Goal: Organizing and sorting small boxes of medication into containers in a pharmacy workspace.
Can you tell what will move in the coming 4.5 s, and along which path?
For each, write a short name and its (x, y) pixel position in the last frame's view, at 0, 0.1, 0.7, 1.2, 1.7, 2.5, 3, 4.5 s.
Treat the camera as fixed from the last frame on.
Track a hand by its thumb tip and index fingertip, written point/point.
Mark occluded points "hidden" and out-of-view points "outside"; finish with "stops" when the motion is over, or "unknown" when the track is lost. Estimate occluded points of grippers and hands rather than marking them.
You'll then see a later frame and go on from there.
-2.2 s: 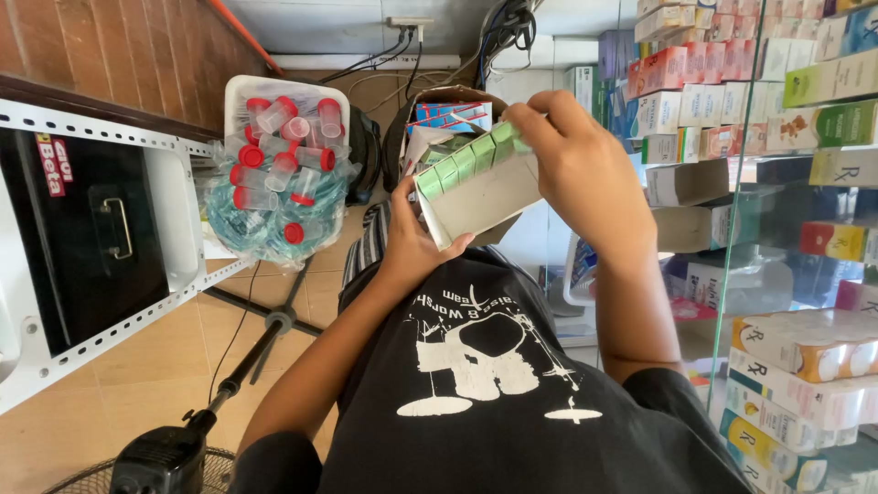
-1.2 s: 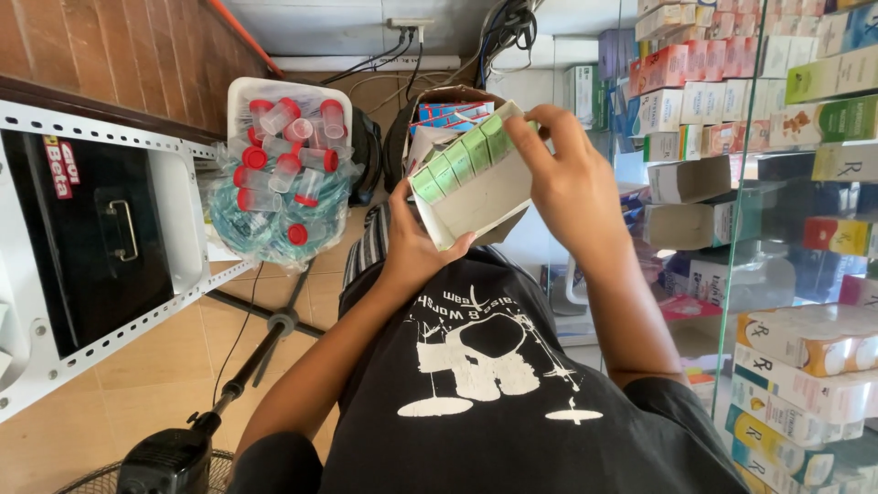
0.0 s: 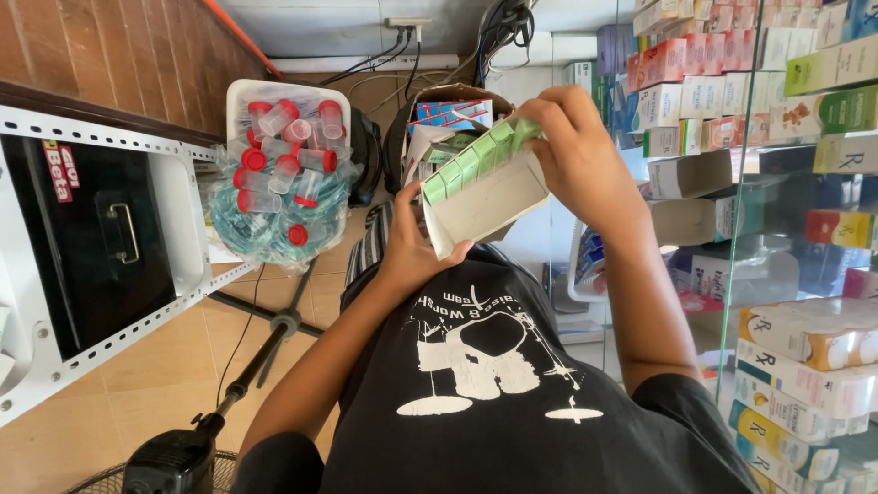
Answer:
white cardboard display tray: (484, 188) (485, 190) (493, 208) (483, 220) (465, 224) (466, 227) (470, 234) (463, 239)
small green and white medicine box: (525, 130) (529, 135) (539, 164) (533, 177) (516, 185) (509, 208) hidden hidden
left hand: (468, 246)/(422, 181) (468, 247)/(425, 182) (464, 257)/(423, 184) (451, 260)/(419, 181) (431, 260)/(407, 181) (430, 265)/(410, 185) (427, 275)/(415, 189) (459, 228)/(450, 205)
right hand: (533, 144)/(523, 111) (535, 152)/(524, 117) (529, 184)/(543, 147) (520, 196)/(524, 153) (514, 190)/(527, 168) (514, 193)/(511, 183) (485, 221)/(478, 194) (492, 224)/(484, 198)

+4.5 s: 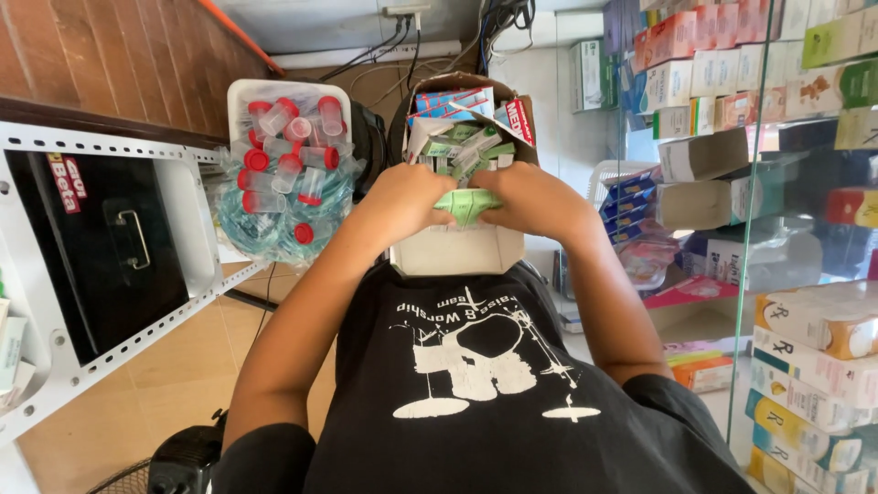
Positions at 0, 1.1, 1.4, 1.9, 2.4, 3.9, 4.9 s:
white cardboard display tray: (457, 236) (412, 201) (357, 208) (313, 183) (321, 195) (447, 193) (438, 195)
small green and white medicine box: hidden hidden hidden hidden hidden (406, 206) (416, 185)
left hand: (452, 224)/(443, 202) (348, 188)/(381, 189) (295, 220)/(319, 206) (251, 212)/(278, 192) (256, 218)/(285, 202) (383, 193)/(404, 177) (373, 192)/(394, 176)
right hand: (485, 220)/(477, 194) (459, 236)/(458, 156) (475, 195)/(470, 163) (469, 180)/(458, 164) (436, 190)/(428, 148) (410, 208)/(394, 177) (458, 169)/(445, 160)

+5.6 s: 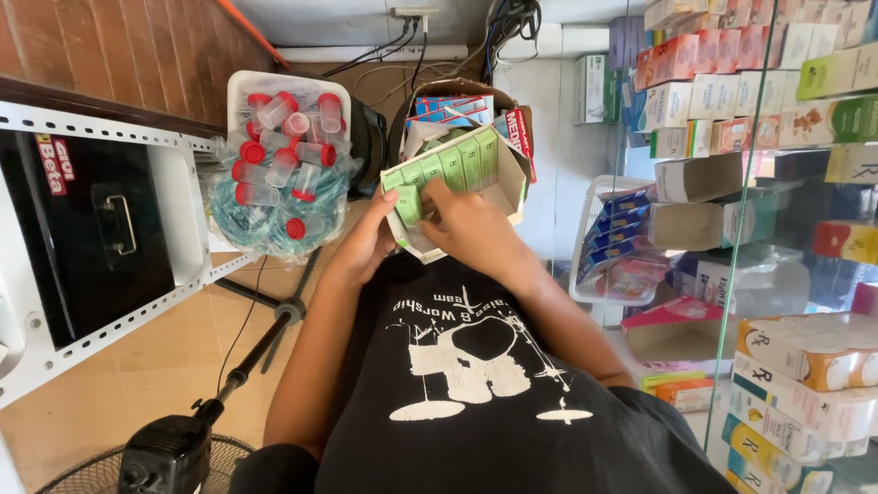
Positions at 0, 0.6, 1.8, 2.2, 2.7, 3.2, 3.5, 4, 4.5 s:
white cardboard display tray: (451, 193) (449, 196) (367, 182) (404, 184) (447, 202) (444, 201) (447, 200) (444, 196) (361, 167)
small green and white medicine box: (409, 206) (403, 211) (331, 213) (364, 214) (407, 225) (401, 226) (402, 222) (398, 218) (322, 204)
small green and white medicine box: hidden hidden (457, 214) (479, 227) (441, 230) (419, 200) (415, 201) (414, 204) (335, 189)
left hand: (392, 192)/(407, 172) (390, 196)/(406, 175) (307, 195)/(338, 184) (344, 193)/(367, 180) (393, 203)/(407, 180) (388, 204)/(405, 174) (391, 204)/(404, 179) (387, 199)/(402, 176) (294, 185)/(324, 168)
right hand: (419, 225)/(426, 200) (422, 225)/(430, 207) (471, 223)/(458, 207) (463, 249)/(494, 225) (431, 210)/(440, 191) (452, 197)/(462, 197) (431, 212)/(437, 192) (431, 214)/(431, 194) (516, 175)/(504, 156)

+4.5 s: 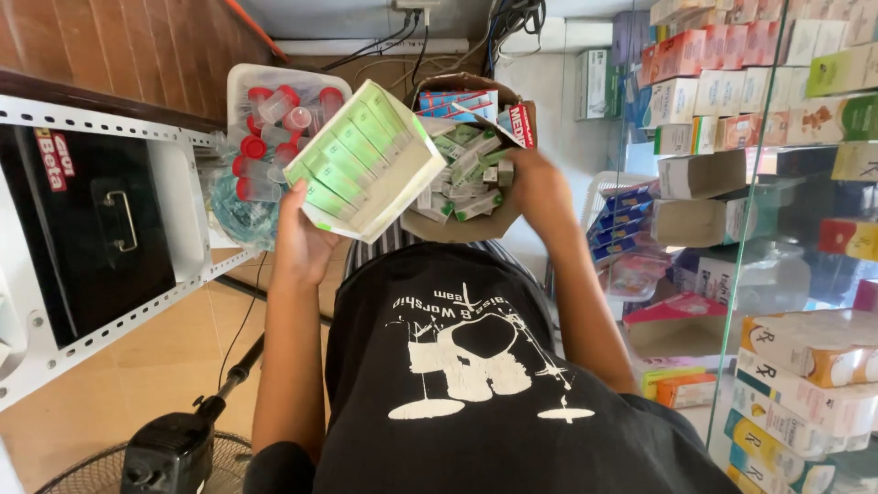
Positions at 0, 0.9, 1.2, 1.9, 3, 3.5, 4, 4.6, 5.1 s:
white cardboard display tray: (365, 163) (358, 172) (371, 171) (384, 176) (435, 193) (435, 190) (453, 197) (382, 175) (326, 175)
small green and white medicine box: (327, 200) (323, 208) (335, 205) (347, 208) (396, 215) (395, 213) (413, 217) (349, 215) (294, 214)
small green and white medicine box: (339, 185) (336, 193) (348, 191) (360, 193) (411, 202) (409, 199) (429, 205) (362, 201) (303, 198)
small green and white medicine box: hidden hidden hidden (469, 193) (437, 185) (477, 201) (446, 191) (368, 185) (313, 180)
left hand: (298, 182)/(328, 164) (298, 187)/(327, 173) (315, 185)/(339, 172) (324, 187)/(352, 176) (382, 195)/(402, 181) (380, 192)/(407, 178) (399, 199)/(414, 174) (319, 185)/(348, 173) (262, 197)/(299, 180)
right hand: (520, 171)/(508, 153) (499, 186)/(501, 163) (500, 192)/(496, 165) (480, 201)/(476, 183) (452, 212)/(448, 165) (480, 214)/(487, 179) (455, 203)/(453, 164) (551, 179)/(546, 143) (481, 176)/(473, 167)

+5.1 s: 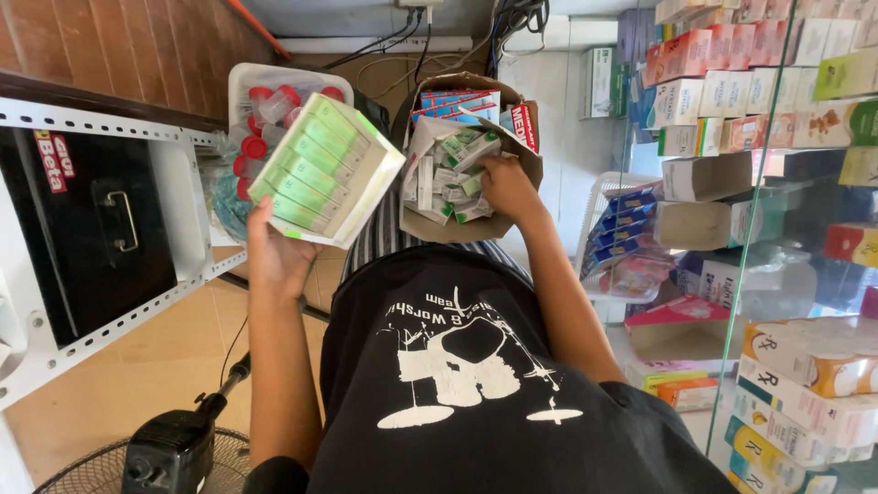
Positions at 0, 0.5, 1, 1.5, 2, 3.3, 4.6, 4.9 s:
white cardboard display tray: (328, 173) (368, 172) (377, 171) (376, 165) (400, 167) (423, 185) (371, 171) (326, 165)
small green and white medicine box: (295, 213) (334, 206) (342, 205) (341, 199) hidden (388, 210) hidden (295, 207)
small green and white medicine box: (305, 196) (344, 191) (353, 190) (352, 185) hidden (402, 198) hidden (304, 189)
small green and white medicine box: (314, 178) (356, 176) (366, 176) (365, 170) hidden (419, 186) hidden (314, 173)
small green and white medicine box: hidden hidden hidden (473, 179) (496, 211) (456, 191) hidden (325, 156)
left hand: (263, 196)/(300, 179) (307, 190)/(337, 176) (319, 186)/(347, 177) (316, 179)/(346, 168) (341, 177)/(368, 168) (372, 190)/(401, 180) (311, 185)/(335, 170) (260, 190)/(295, 169)
right hand: (485, 173)/(476, 165) (476, 179)/(468, 159) (465, 180)/(467, 158) (472, 190)/(472, 174) (508, 225)/(512, 187) (475, 197)/(468, 180) (514, 164)/(498, 139) (514, 165)/(503, 152)

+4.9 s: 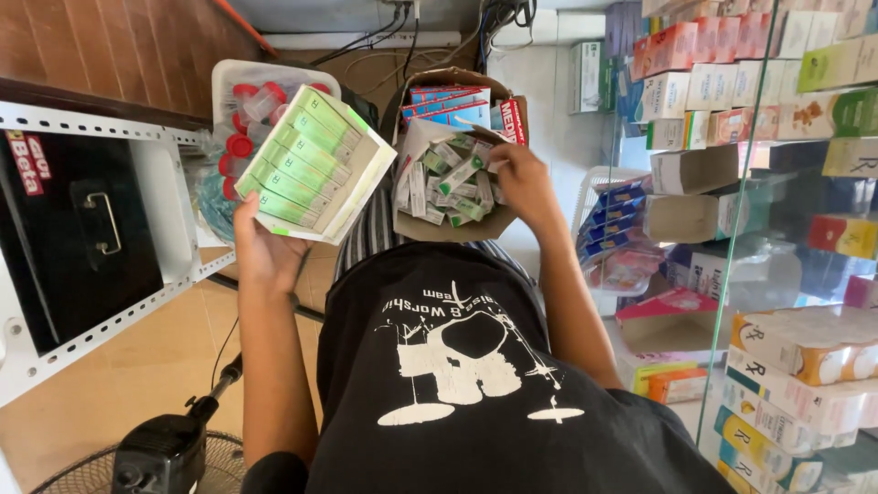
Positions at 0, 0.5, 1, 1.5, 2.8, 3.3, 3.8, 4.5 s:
white cardboard display tray: (317, 166) (328, 178) (331, 167) (332, 169) (345, 169) (347, 166) (352, 161) (346, 151)
small green and white medicine box: (285, 209) (298, 219) (298, 209) (300, 210) (313, 209) (315, 206) (318, 201) (312, 191)
small green and white medicine box: (295, 191) (307, 202) (308, 192) (309, 193) (322, 192) (324, 189) (327, 185) (322, 174)
small green and white medicine box: (305, 174) (318, 185) (319, 176) (320, 177) (332, 177) (334, 173) (338, 168) (333, 158)
small green and white medicine box: (316, 156) (328, 169) (330, 159) (331, 160) (344, 160) (345, 156) (350, 151) (345, 141)
small green and white medicine box: hidden hidden hidden hidden hidden hidden (468, 131) (485, 168)
left hand: (249, 192)/(285, 170) (264, 202)/(297, 182) (265, 192)/(300, 171) (266, 192)/(299, 169) (280, 189)/(314, 172) (282, 187)/(315, 169) (287, 181)/(321, 162) (279, 172)/(316, 154)
right hand: (506, 164)/(495, 151) (470, 200)/(466, 171) (456, 210)/(457, 182) (443, 237)/(423, 195) (442, 200)/(424, 159) (433, 208)/(421, 154) (446, 205)/(427, 148) (473, 191)/(492, 139)

